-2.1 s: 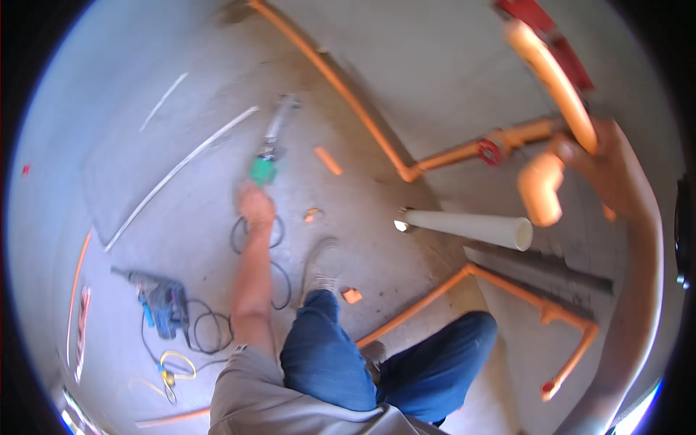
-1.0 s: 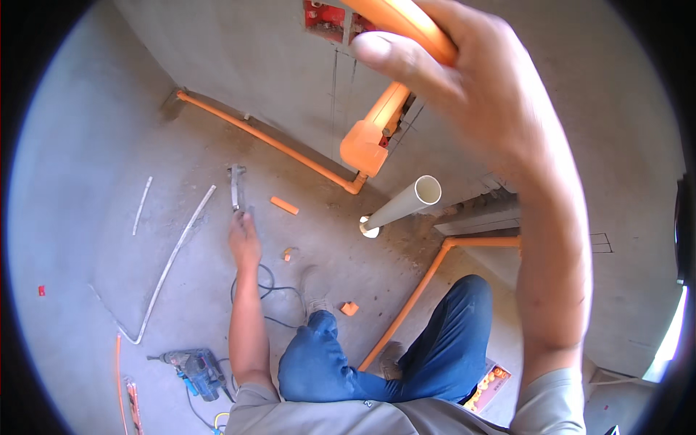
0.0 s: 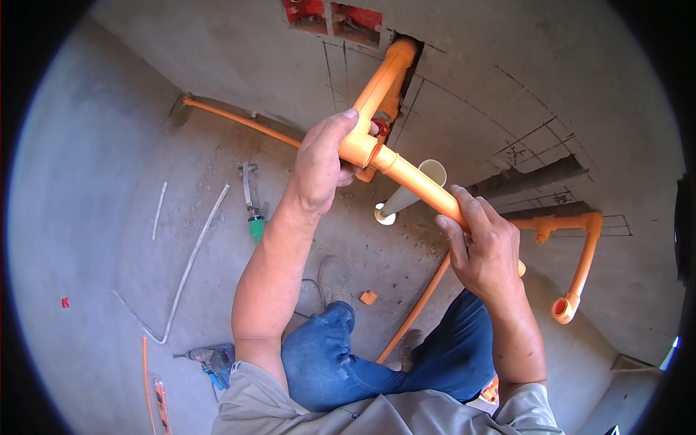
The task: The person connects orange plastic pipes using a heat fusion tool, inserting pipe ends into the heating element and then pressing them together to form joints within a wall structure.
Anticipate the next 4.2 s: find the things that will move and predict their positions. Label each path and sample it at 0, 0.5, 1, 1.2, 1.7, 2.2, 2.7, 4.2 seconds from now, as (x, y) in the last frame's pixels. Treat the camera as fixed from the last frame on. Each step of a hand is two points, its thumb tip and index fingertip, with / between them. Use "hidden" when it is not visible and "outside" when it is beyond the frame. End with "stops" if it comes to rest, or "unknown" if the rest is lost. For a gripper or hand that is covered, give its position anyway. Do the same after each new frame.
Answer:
right hand: (447, 218)/(457, 186) (447, 217)/(462, 183) (454, 218)/(462, 177) (453, 217)/(459, 175) (450, 211)/(455, 171) unknown

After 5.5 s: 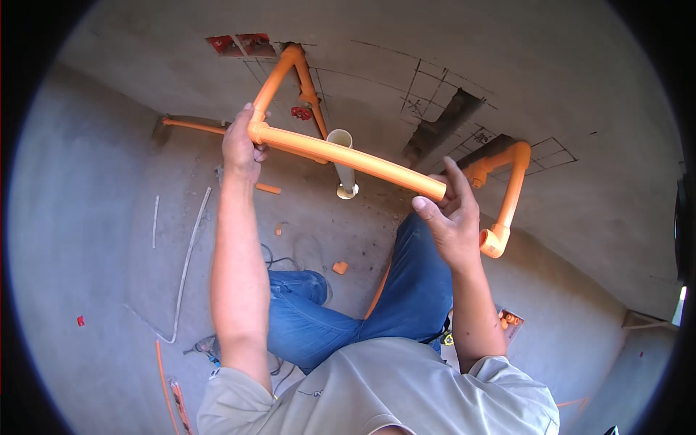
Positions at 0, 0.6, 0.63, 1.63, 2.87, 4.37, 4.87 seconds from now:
right hand: (417, 194)/(447, 156) (429, 174)/(429, 174) (429, 173)/(429, 174) (418, 176)/(419, 173) (420, 190)/(435, 167) (421, 180)/(426, 170) (417, 180)/(423, 169)

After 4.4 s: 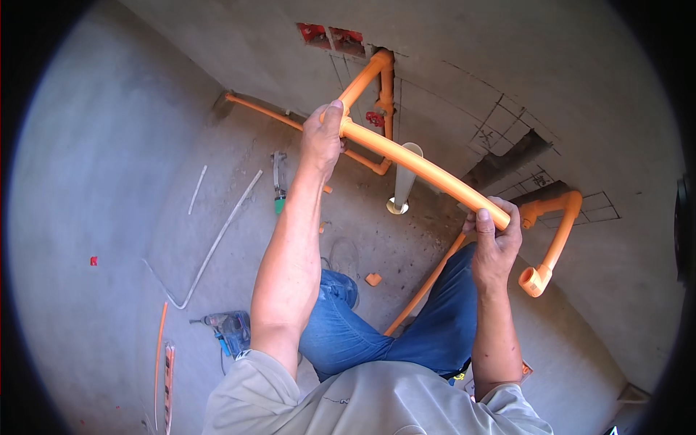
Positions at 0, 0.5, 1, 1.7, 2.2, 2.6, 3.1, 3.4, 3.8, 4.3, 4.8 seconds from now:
straight orange plastic pipe: (430, 171) (429, 173) (426, 170) (430, 169) (438, 157) stops
left hand: (337, 98)/(344, 115) (330, 97)/(340, 111) (317, 95)/(336, 106) (315, 95)/(336, 95) (320, 95)/(347, 80) (325, 95)/(345, 79) (332, 99)/(351, 87) stops
right hand: (482, 206)/(486, 198) (478, 206)/(483, 196) (471, 221)/(487, 200) (470, 223)/(489, 190) (515, 230)/(512, 195) (517, 212)/(510, 188) (511, 199)/(509, 187) (508, 200)/(507, 192) stops

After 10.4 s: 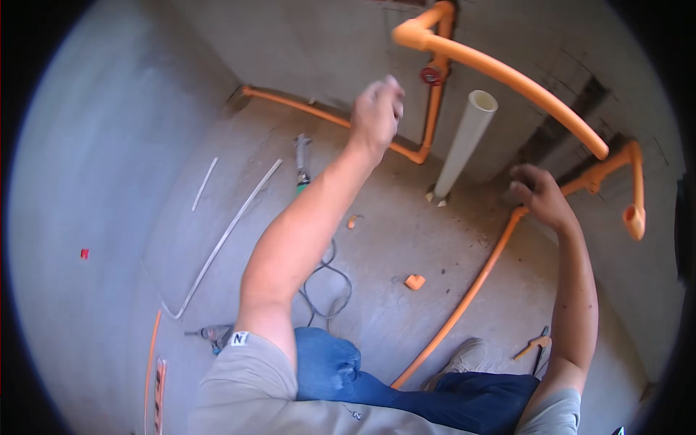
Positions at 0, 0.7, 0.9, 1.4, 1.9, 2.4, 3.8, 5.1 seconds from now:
green-handled heat fusion tool: (302, 183) (299, 189) (300, 187) (351, 237) (498, 242) (525, 216) (529, 218) (515, 231)
left hand: (393, 80)/(401, 93) (309, 207)/(309, 208) (313, 203)/(311, 207) (346, 277)/(340, 277) (458, 274)/(461, 259) (507, 258)/(498, 256) (510, 259)/(502, 255) (497, 275)/(496, 250)
right hand: (516, 185)/(515, 173) (511, 282)/(516, 273) (519, 310)/(525, 302) (632, 230)/(608, 221) (631, 223)/(612, 218) (628, 221)/(608, 218) (622, 208)/(604, 203) (620, 199)/(599, 194)

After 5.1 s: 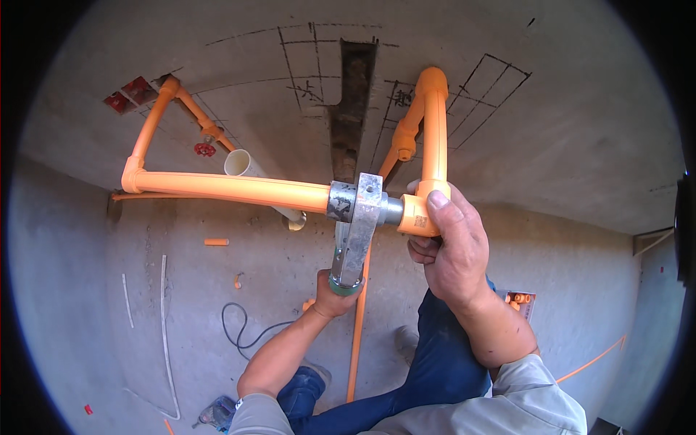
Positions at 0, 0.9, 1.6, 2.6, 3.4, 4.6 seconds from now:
green-handled heat fusion tool: (351, 245) (352, 241) (355, 240) (354, 238) (355, 234) (350, 229)
left hand: (365, 282)/(354, 258) (363, 262)/(360, 254) (365, 259)/(361, 251) (367, 259)/(358, 242) (367, 265)/(358, 249) (360, 251)/(357, 243)
right hand: (439, 190)/(409, 190) (432, 193)/(406, 188) (436, 192)/(407, 185) (429, 194)/(406, 187) (427, 194)/(404, 185) (419, 192)/(399, 183)

